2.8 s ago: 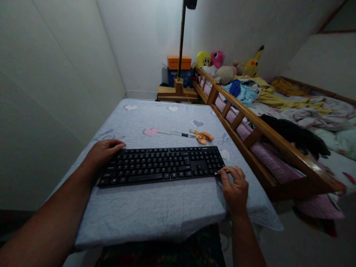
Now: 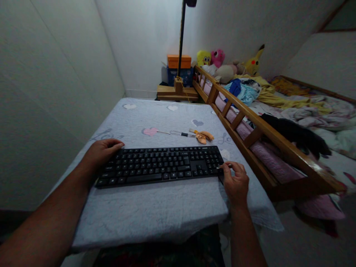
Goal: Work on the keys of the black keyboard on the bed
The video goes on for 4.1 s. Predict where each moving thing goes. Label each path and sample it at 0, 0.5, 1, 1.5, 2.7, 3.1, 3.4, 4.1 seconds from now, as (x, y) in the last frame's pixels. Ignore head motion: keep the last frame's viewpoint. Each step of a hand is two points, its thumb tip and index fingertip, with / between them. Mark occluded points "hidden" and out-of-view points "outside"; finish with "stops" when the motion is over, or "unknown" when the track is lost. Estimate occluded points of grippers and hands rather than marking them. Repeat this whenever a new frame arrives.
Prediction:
small thin cleaning swab: (221, 167) (222, 171) (221, 167) (225, 167) (227, 171) stops
right hand: (225, 165)/(223, 166) (226, 168)/(224, 170) (225, 165)/(223, 166) (230, 165)/(227, 165) (232, 168)/(229, 169) stops

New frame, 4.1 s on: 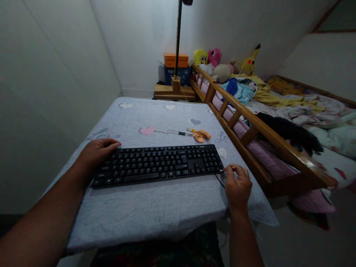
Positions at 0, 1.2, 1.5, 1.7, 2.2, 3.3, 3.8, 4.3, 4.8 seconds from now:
small thin cleaning swab: (224, 170) (229, 163) (226, 160) (229, 162) (227, 160) (225, 160) (221, 161) (223, 167) (222, 162)
right hand: (228, 168)/(226, 169) (231, 161)/(228, 162) (229, 159)/(226, 160) (231, 161)/(228, 162) (229, 160)/(226, 160) (228, 159)/(225, 160) (224, 160)/(222, 160) (228, 164)/(225, 166) (224, 161)/(222, 161)

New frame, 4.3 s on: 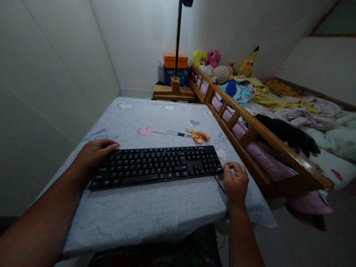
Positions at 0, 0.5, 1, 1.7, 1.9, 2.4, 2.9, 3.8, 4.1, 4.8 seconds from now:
small thin cleaning swab: (222, 168) (221, 163) (222, 169) (222, 171) (222, 166) (221, 166) (217, 166) (221, 166) (220, 166) (213, 167)
right hand: (227, 166)/(224, 167) (223, 162)/(221, 162) (227, 165)/(224, 167) (226, 166)/(224, 167) (225, 165)/(223, 165) (225, 164)/(222, 165) (219, 166)/(217, 167) (224, 164)/(222, 165) (224, 164)/(221, 165) (215, 166)/(213, 167)

